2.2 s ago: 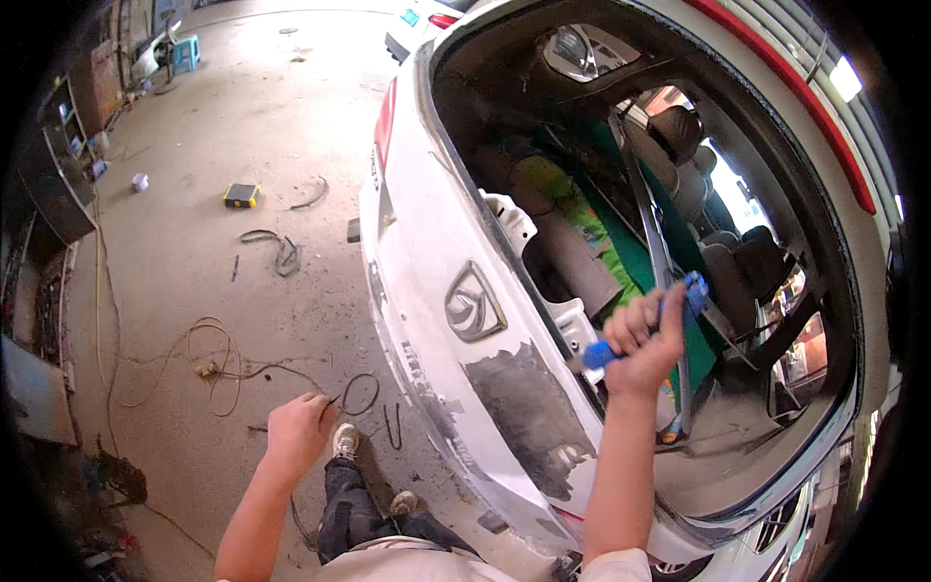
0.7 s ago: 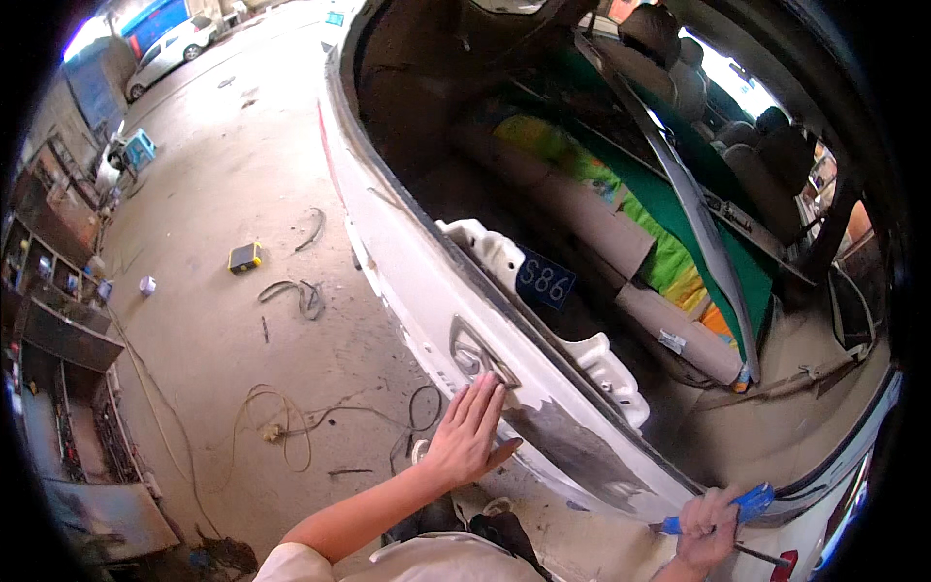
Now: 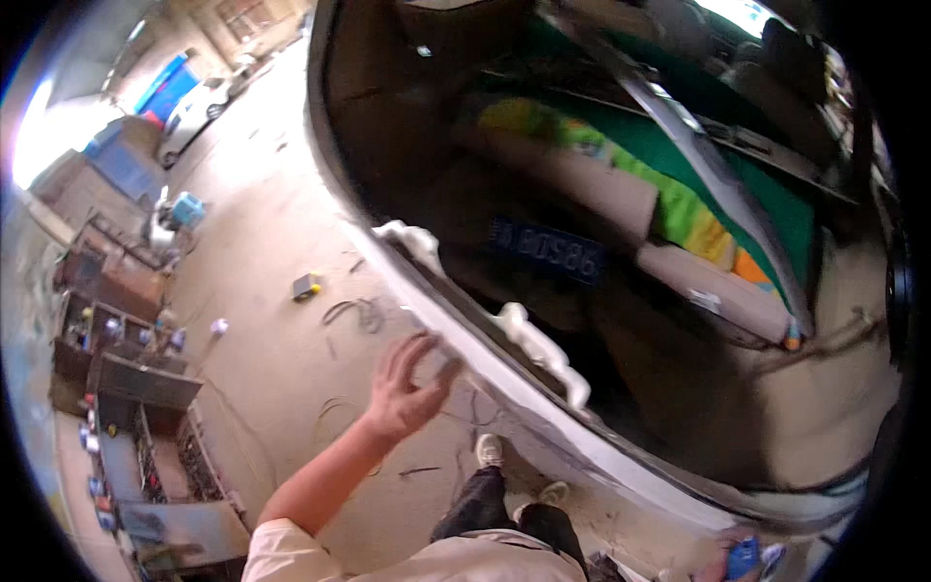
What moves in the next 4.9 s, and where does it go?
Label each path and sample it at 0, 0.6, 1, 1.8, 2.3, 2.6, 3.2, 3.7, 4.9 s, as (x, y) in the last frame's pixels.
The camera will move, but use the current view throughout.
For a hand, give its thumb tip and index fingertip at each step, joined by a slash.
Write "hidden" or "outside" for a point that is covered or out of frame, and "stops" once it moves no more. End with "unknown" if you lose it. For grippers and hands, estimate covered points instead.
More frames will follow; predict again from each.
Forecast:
blue utility knife: (743, 557) outside outside outside outside outside (625, 579) outside (601, 539)
left hand: (443, 377)/(459, 356) (455, 420)/(469, 408) (488, 518)/(520, 516) outside/(570, 565) outside outside/(596, 578) outside/(620, 572) (659, 558)/(689, 514) (479, 516)/(469, 516)
right hand: (714, 556)/(718, 541) outside/(555, 550) outside/(521, 550) outside/(541, 559) outside/(547, 578) outside outside/(559, 581) outside/(601, 570) (607, 545)/(605, 533)

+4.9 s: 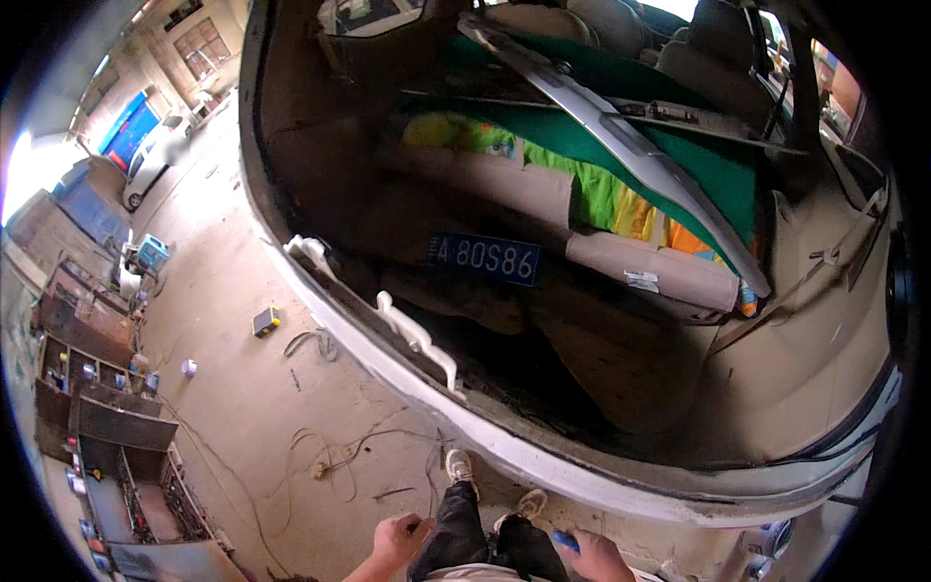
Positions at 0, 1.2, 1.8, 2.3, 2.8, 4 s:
blue utility knife: (567, 541) hidden (602, 543) (612, 547) hidden (551, 544)
left hand: (431, 525)/(423, 526) (382, 523)/(379, 526) (397, 533)/(395, 535) (404, 539)/(402, 541) (409, 537)/(407, 538) (440, 531)/(439, 530)
right hand: (574, 547)/(571, 535) (589, 573)/(593, 569) (590, 548)/(596, 546) (594, 555)/(598, 546) (601, 548)/(606, 541) (521, 549)/(530, 539)

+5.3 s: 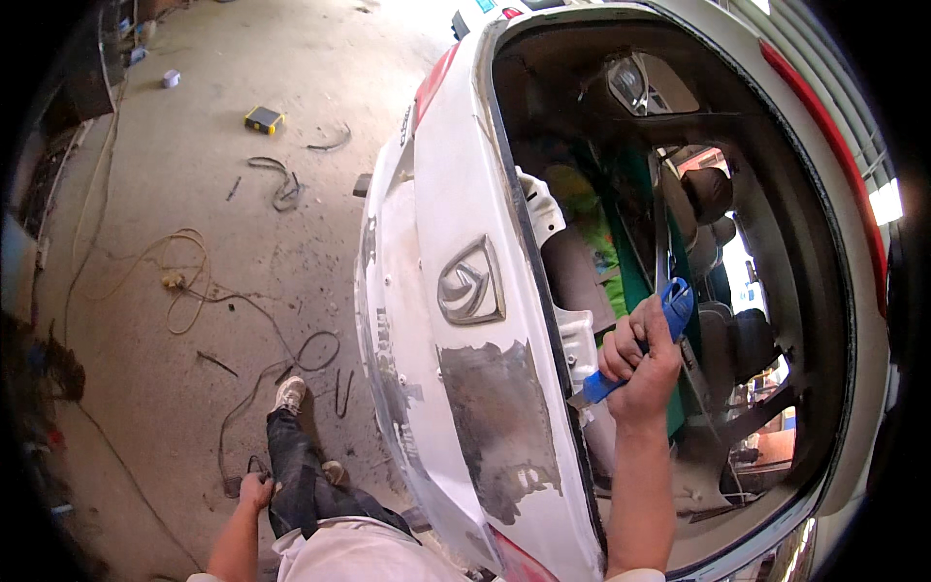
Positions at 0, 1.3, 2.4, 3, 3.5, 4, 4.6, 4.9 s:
blue utility knife: (636, 346) (611, 249) (588, 234) (583, 185) (612, 166) (577, 131) (567, 143) (572, 151)
left hand: (272, 482)/(266, 482) (253, 489)/(252, 494) (244, 475)/(240, 479) (241, 462)/(236, 460) (244, 435)/(242, 439) (228, 431)/(226, 436) (227, 427)/(228, 432) (236, 436)/(235, 441)
right hand: (658, 298)/(648, 341) (625, 197)/(617, 234) (596, 182)/(575, 221) (591, 138)/(568, 159) (634, 138)/(619, 133) (617, 100)/(585, 109) (591, 107)/(578, 138) (593, 115)/(584, 145)

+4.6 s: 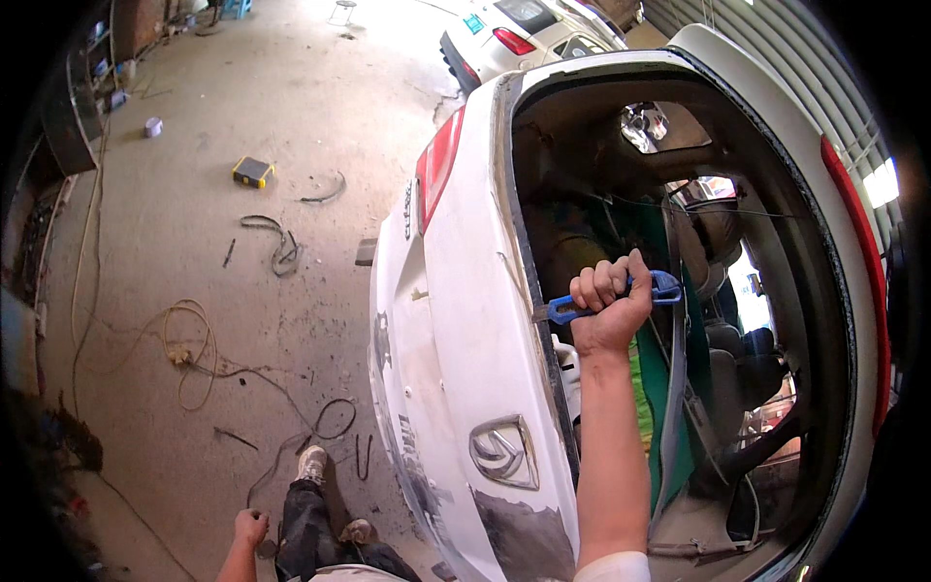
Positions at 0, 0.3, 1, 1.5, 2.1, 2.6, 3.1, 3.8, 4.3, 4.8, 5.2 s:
blue utility knife: (610, 298) (615, 311) (627, 343) (632, 360) (676, 478) outside outside outside outside outside outside
left hand: (263, 517)/(264, 521) (271, 522)/(271, 525) (283, 519)/(281, 521) (284, 524)/(281, 525) (384, 451)/(384, 438) (496, 493)/(510, 439) (474, 468)/(523, 471) (506, 465)/(530, 468) (474, 479)/(519, 474) (490, 550)/(516, 517) (495, 566)/(509, 524)
right hand: (639, 252)/(622, 291) (642, 266)/(628, 303) (655, 299)/(637, 340) (657, 314)/(640, 356) (719, 456)/(687, 483) outside outside outside outside outside outside

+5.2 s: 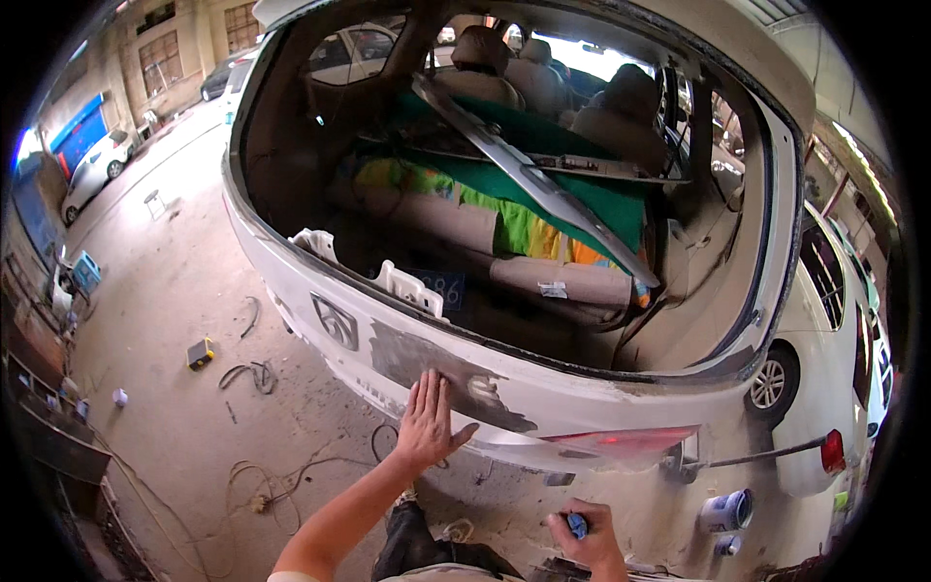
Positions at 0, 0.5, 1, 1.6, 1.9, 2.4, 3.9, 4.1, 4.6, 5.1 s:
blue utility knife: (575, 524) (562, 515) (555, 523) (569, 514) (526, 528) (401, 534) (405, 545) (404, 550) (397, 548) (396, 552)
left hand: (476, 425)/(441, 379) (479, 436)/(437, 393) (475, 427)/(434, 381) (346, 553)/(330, 540) (342, 548)/(332, 538) (306, 518)/(301, 516) stops
right hand: (551, 518)/(560, 526) (539, 514)/(551, 513) (542, 529)/(551, 521) (593, 518)/(588, 515) (550, 542)/(539, 531) (405, 545)/(394, 537) (416, 544)/(403, 551) (416, 550)/(398, 555) (406, 548)/(388, 554) (403, 555)/(386, 559)

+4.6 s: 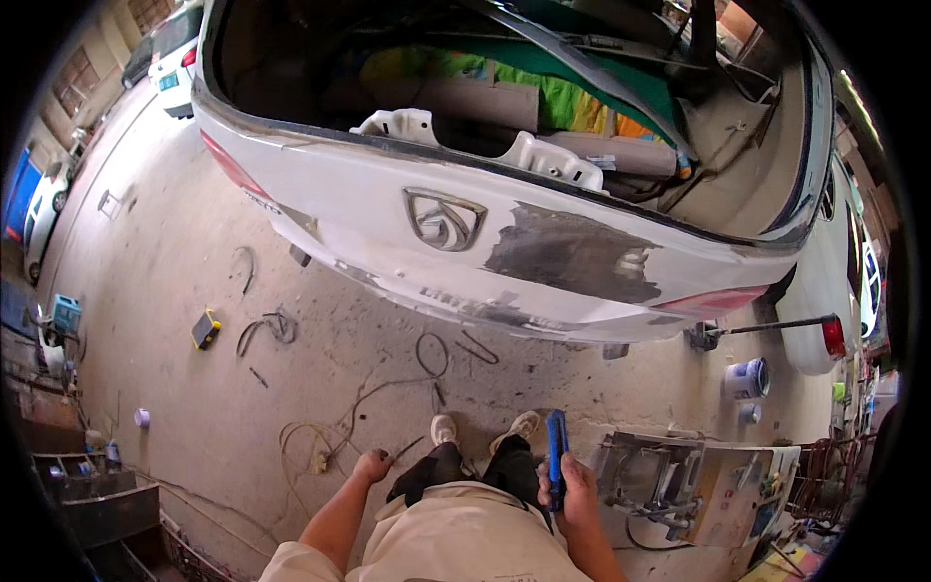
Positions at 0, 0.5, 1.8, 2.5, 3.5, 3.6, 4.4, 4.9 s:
blue utility knife: (556, 458) (553, 463) (534, 461) (530, 461) (529, 452) (529, 452) (562, 443) (675, 460)
left hand: (392, 459)/(385, 456) (398, 456)/(392, 456) (393, 440)/(384, 444) (399, 449)/(387, 451) (395, 450)/(392, 446) (395, 449)/(391, 445) (390, 434)/(381, 431) (413, 416)/(406, 419)
right hand: (569, 454)/(546, 469) (564, 463)/(542, 475) (537, 462)/(520, 473) (536, 460)/(521, 475) (533, 450)/(521, 465) (535, 452)/(522, 466) (569, 442)/(553, 461) (679, 461)/(668, 460)

